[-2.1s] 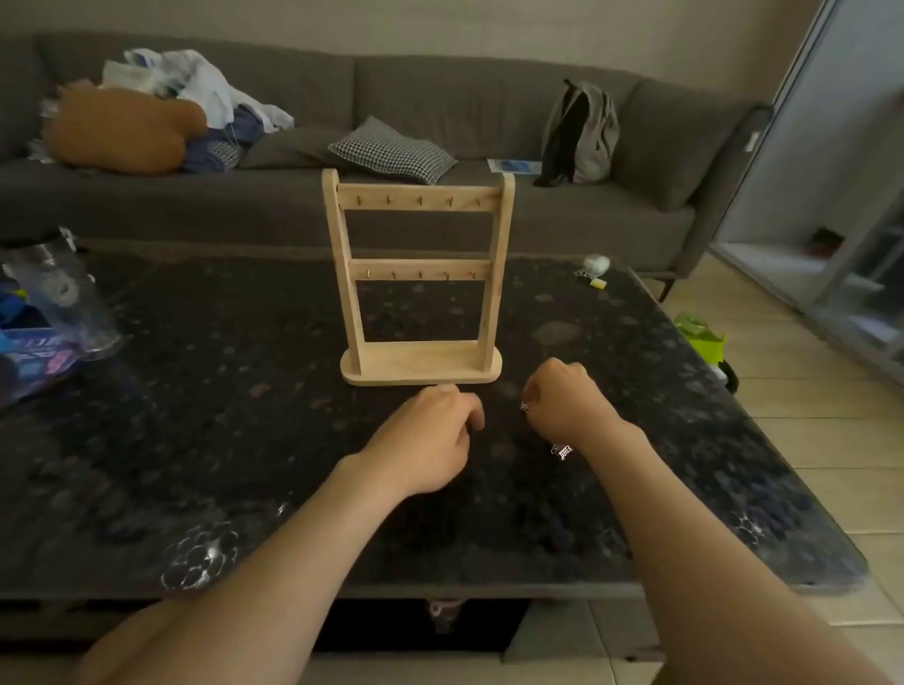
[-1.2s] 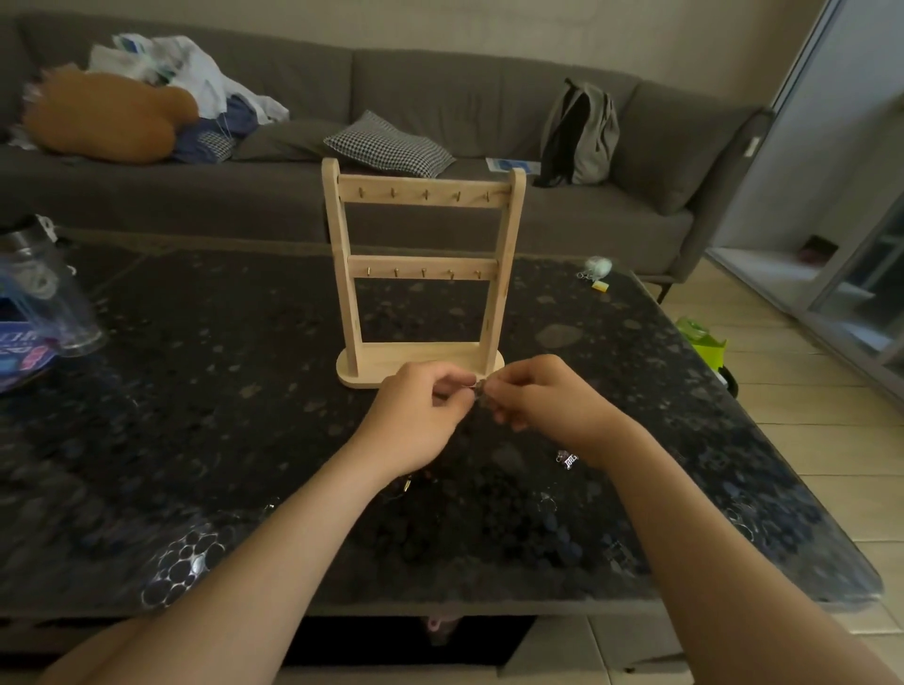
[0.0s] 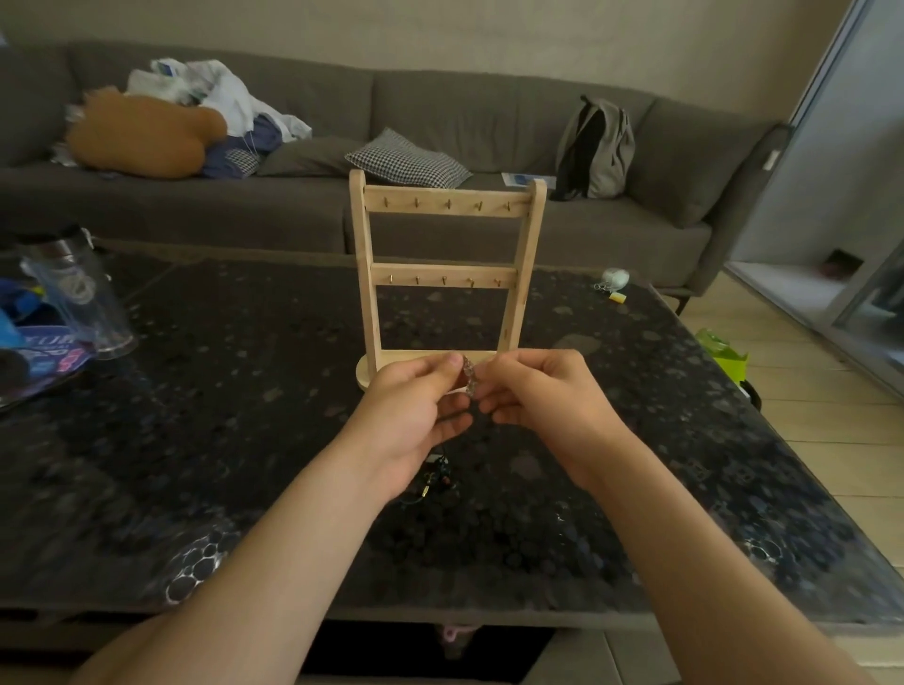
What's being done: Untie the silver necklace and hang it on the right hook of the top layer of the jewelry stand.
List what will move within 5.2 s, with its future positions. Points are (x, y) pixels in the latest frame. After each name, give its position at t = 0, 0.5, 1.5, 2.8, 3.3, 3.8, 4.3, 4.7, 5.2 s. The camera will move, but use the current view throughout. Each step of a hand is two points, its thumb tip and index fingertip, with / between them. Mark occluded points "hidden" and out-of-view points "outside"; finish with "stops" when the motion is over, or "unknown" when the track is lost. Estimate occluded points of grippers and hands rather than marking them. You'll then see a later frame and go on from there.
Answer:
silver necklace: (469, 379) (474, 372) (449, 375) (452, 387) (453, 388) (453, 374) (446, 356) (444, 351) (443, 375)
left hand: (455, 360)/(474, 360) (453, 351)/(475, 347) (430, 364)/(449, 357) (445, 352)/(466, 357) (450, 345)/(469, 364) (433, 346)/(435, 375) (426, 356)/(426, 360) (424, 359)/(440, 355) (440, 353)/(457, 355)
right hand: (486, 370)/(471, 383) (487, 351)/(467, 363) (469, 363)/(451, 355) (470, 367)/(463, 377) (463, 365)/(456, 378) (480, 368)/(471, 391) (468, 344)/(455, 366) (452, 354)/(452, 357) (472, 344)/(471, 332)

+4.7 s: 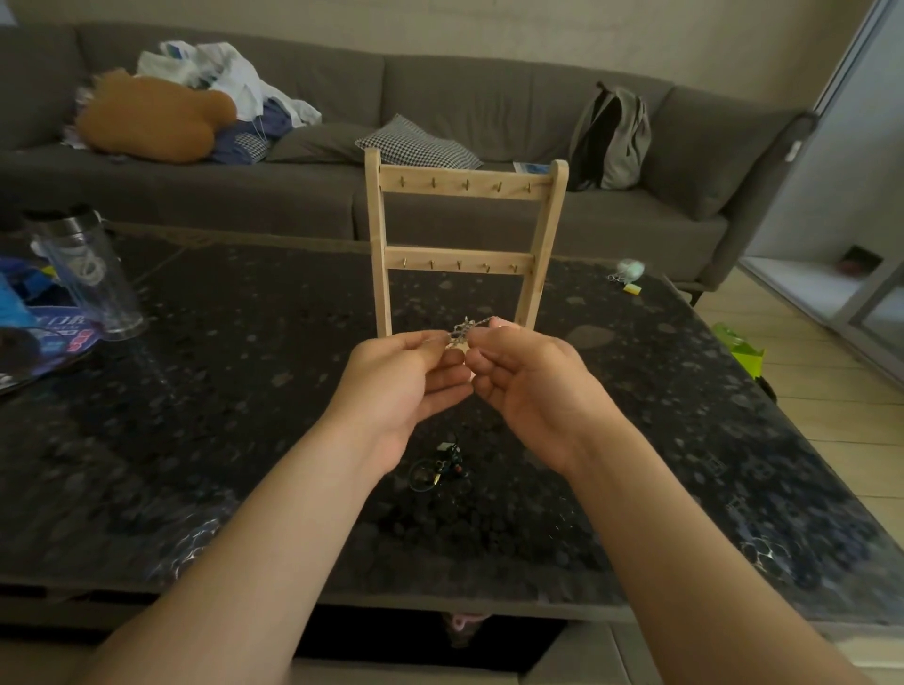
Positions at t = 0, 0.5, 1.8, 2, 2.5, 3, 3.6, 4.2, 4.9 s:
silver necklace: (462, 335) (460, 360) (457, 369) (446, 392) (463, 364) (472, 367) (467, 354) (459, 361) (467, 364)
left hand: (439, 344)/(455, 340) (457, 338)/(473, 340) (455, 353)/(457, 329) (456, 357)/(461, 333) (446, 343)/(465, 352) (460, 344)/(475, 349) (457, 343)/(473, 348) (449, 333)/(470, 340) (460, 340)/(473, 354)
right hand: (469, 338)/(470, 341) (489, 329)/(489, 316) (469, 355)/(474, 329) (472, 362)/(487, 344) (484, 341)/(489, 332) (488, 348)/(504, 335) (484, 346)/(502, 339) (476, 347)/(467, 349) (490, 343)/(479, 361)

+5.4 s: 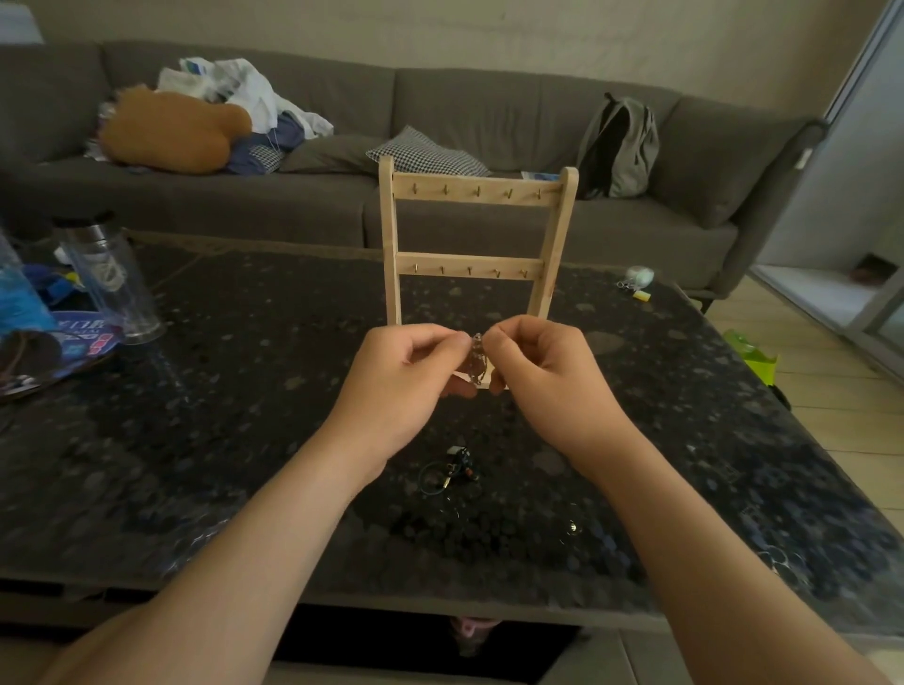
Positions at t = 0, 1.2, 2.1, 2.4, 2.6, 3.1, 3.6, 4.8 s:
left hand: (463, 338)/(481, 342) (463, 351)/(482, 347) (468, 348)/(483, 361) (476, 343)/(490, 363) (462, 333)/(487, 364) (464, 329)/(488, 367) (456, 324)/(486, 352) (466, 334)/(484, 345)
right hand: (494, 332)/(480, 355) (486, 345)/(478, 361) (495, 343)/(490, 359) (491, 344)/(466, 374) (492, 324)/(468, 360) (486, 315)/(478, 373) (484, 353)/(494, 336) (507, 352)/(493, 370)

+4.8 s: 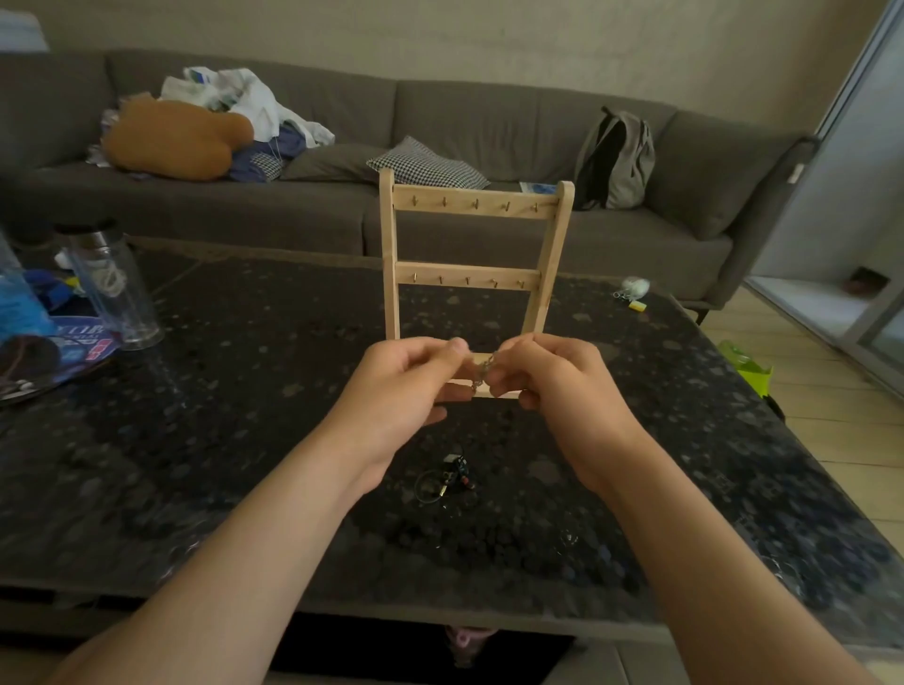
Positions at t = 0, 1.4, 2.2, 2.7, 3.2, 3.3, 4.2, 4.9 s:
silver necklace: (482, 373) (462, 344) (458, 343) (473, 344) (459, 354) (456, 353) (450, 344) (471, 366)
left hand: (463, 344)/(481, 355) (460, 345)/(457, 335) (453, 345)/(457, 328) (462, 363)/(468, 313) (457, 376)/(448, 308) (449, 370)/(446, 309) (450, 340)/(441, 305) (472, 362)/(458, 312)
right hand: (503, 361)/(490, 380) (492, 334)/(498, 347) (485, 352)/(477, 345) (474, 365)/(462, 344) (490, 374)/(471, 366) (480, 387)/(472, 372) (473, 374)/(476, 365) (479, 359)/(473, 353)

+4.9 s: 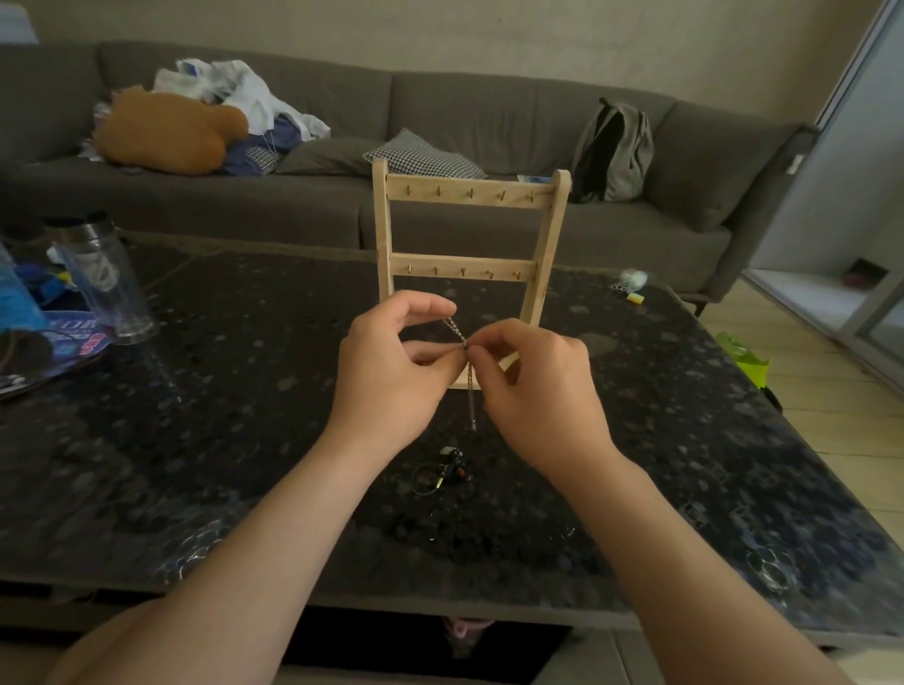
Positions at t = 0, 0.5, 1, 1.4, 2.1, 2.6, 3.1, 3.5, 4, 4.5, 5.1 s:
silver necklace: (466, 356) (460, 427) (485, 368) (483, 345) (467, 367) (475, 344) (450, 341) (469, 366) (473, 352) (468, 342) (471, 367)
left hand: (467, 353)/(452, 302) (483, 389)/(494, 333) (478, 371)/(483, 354) (471, 356)/(483, 357) (461, 335)/(477, 380) (459, 334)/(482, 353) (442, 333)/(457, 345) (463, 344)/(481, 360) (455, 328)/(471, 359) (456, 329)/(476, 335) (465, 345)/(477, 330)
right hand: (474, 350)/(468, 343) (475, 357)/(467, 369) (506, 333)/(497, 322) (479, 355)/(501, 299) (484, 360)/(483, 329) (503, 322)/(504, 327) (501, 347)/(503, 333) (479, 349)/(469, 354) (504, 330)/(511, 362) (492, 332)/(487, 339) (489, 336)/(481, 346)

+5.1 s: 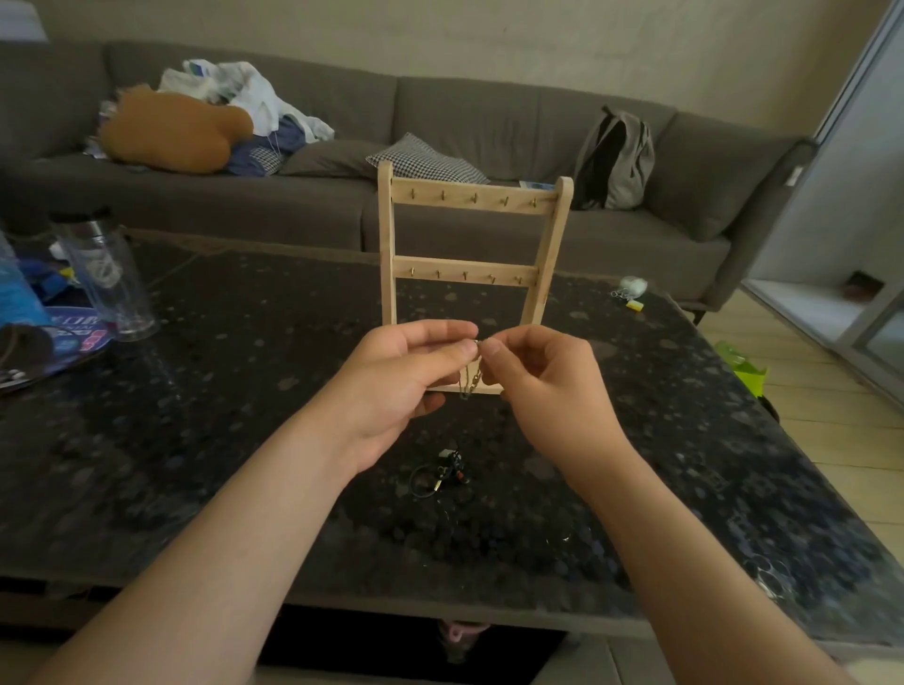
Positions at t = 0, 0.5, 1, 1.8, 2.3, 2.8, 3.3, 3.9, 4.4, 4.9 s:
silver necklace: (472, 370) (472, 362) (480, 342) (492, 359) (471, 375) (478, 378) (472, 381) (478, 378) (492, 377) (461, 347)
left hand: (467, 349)/(479, 334) (452, 347)/(469, 331) (449, 364)/(473, 361) (495, 369)/(491, 341) (474, 347)/(480, 338) (474, 349)/(484, 345) (455, 332)/(473, 353) (466, 334)/(487, 353) (477, 362)/(496, 392) (434, 348)/(440, 359)
right hand: (490, 341)/(483, 349) (497, 349)/(496, 365) (498, 329)/(480, 350) (502, 321)/(477, 366) (501, 339)/(487, 350) (497, 344)/(484, 361) (489, 360)/(488, 389) (491, 343)/(485, 355) (504, 326)/(510, 363) (507, 333)/(534, 382)

